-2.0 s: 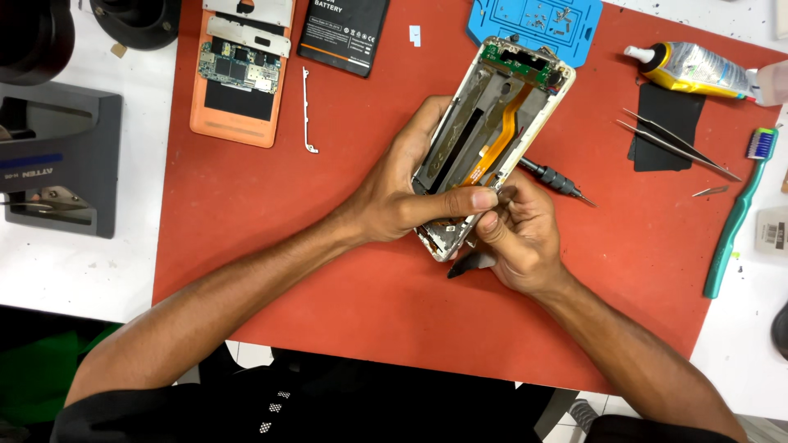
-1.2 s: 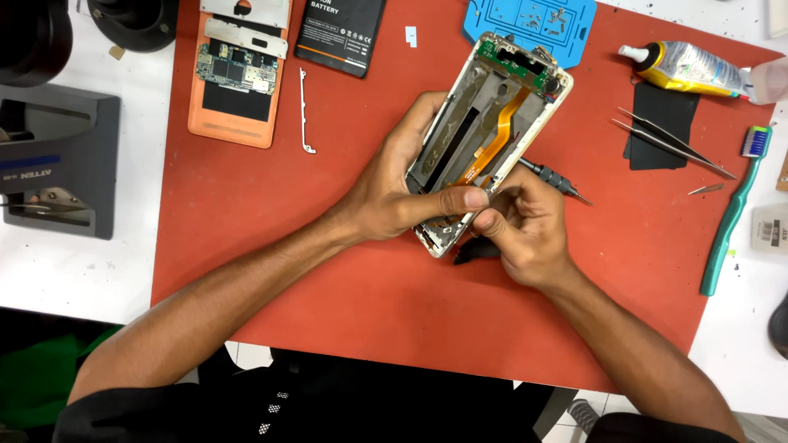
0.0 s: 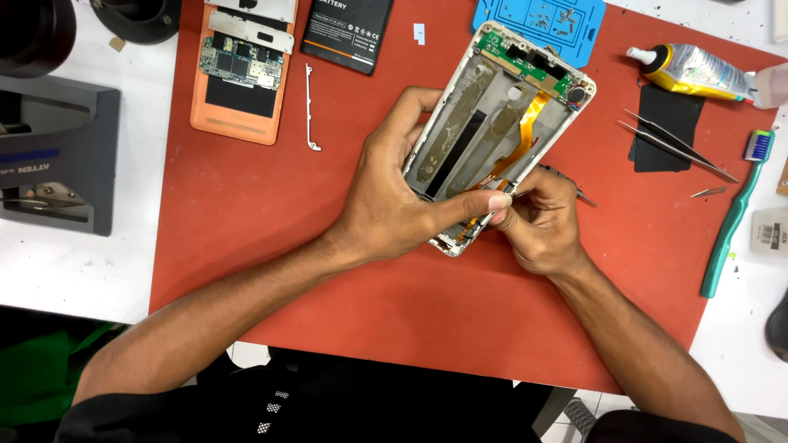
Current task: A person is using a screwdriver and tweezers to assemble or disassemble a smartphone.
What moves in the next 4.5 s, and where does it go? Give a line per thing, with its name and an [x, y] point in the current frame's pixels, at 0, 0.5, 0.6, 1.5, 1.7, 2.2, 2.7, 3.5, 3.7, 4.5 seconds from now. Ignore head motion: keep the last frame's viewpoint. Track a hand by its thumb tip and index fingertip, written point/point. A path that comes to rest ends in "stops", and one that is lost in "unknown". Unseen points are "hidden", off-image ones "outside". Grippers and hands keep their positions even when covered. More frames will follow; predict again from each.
white smartphone frame with orange flex cable: [496, 135] [493, 137] [493, 137] [493, 146] [495, 147] [493, 146] [489, 140] [473, 122] [447, 92] [447, 93]
flat metal pry tool: hidden hidden hidden hidden hidden hidden hidden [524, 197] [531, 182] [569, 155]
black precision screwdriver: [557, 176] hidden hidden hidden hidden hidden hidden hidden hidden [604, 102]
left hand: [504, 198]/[464, 117] [501, 197]/[462, 117] [500, 193]/[464, 114] [495, 204]/[477, 128] [496, 204]/[477, 129] [495, 202]/[476, 124] [495, 191]/[469, 118] [488, 172]/[450, 99] [470, 141]/[425, 70] [474, 145]/[425, 77]
right hand: [494, 207]/[501, 202] [490, 209]/[499, 203] [490, 208]/[498, 201] [497, 206]/[492, 196] [507, 201]/[497, 188] [508, 205]/[510, 198] [509, 193]/[511, 192] [520, 170]/[519, 174] [502, 162]/[529, 125] [563, 110]/[575, 103]

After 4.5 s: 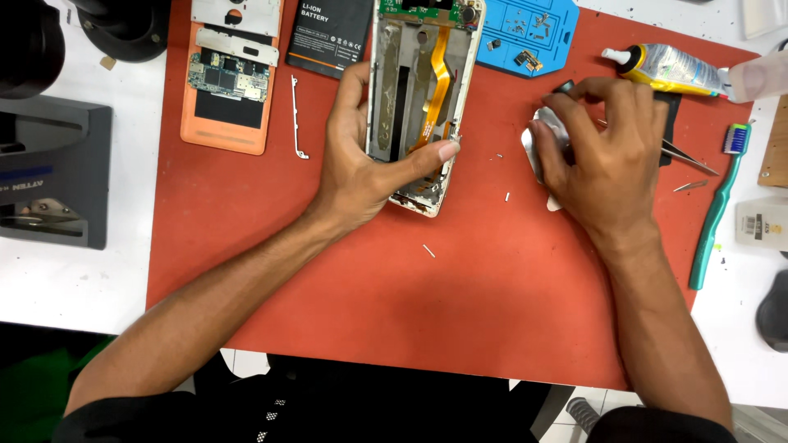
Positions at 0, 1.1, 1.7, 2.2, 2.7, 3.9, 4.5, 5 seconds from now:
white smartphone frame with orange flex cable: [425, 98] [427, 100] [434, 104] [436, 107] [428, 102] [417, 96] [449, 140] [450, 151]
black precision screwdriver: [579, 102] [599, 115] stops
thin metal side strip: hidden [470, 163] [471, 171] [462, 171] hidden [476, 180] [489, 148] [467, 163]
left hand: [453, 147]/[404, 84] [448, 132]/[400, 84] [454, 140]/[407, 93] [454, 142]/[407, 90] [447, 137]/[402, 79] [441, 124]/[391, 81] [449, 146]/[440, 104] [443, 156]/[442, 98]
right hand: [542, 111]/[553, 104] [456, 195]/[460, 192] [453, 200]/[458, 200] [454, 201]/[459, 195] [447, 222]/[459, 194] [458, 200]/[465, 195] [497, 175]/[499, 161] [502, 171]/[493, 163]

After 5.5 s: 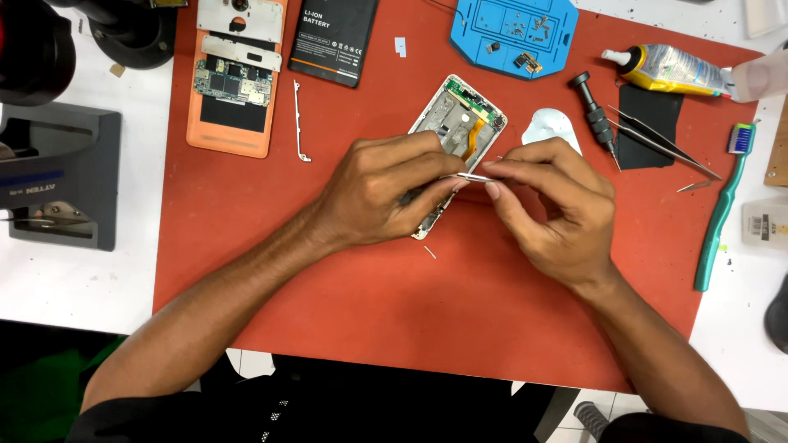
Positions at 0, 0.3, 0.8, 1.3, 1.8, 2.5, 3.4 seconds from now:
thin metal side strip: [468, 176] [474, 190] [480, 206] [473, 203] [477, 198] [482, 184] [463, 189]
left hand: [462, 180]/[465, 168] [463, 182]/[470, 180] [455, 213]/[471, 201] [436, 195]/[456, 213] [444, 186]/[466, 205] [453, 175]/[464, 180] [466, 188]/[472, 189]
right hand: [491, 179]/[491, 163] [488, 193]/[494, 186] [497, 203]/[496, 203] [481, 203]/[482, 203] [489, 193]/[489, 198] [507, 177]/[506, 183] [495, 185]/[481, 192]

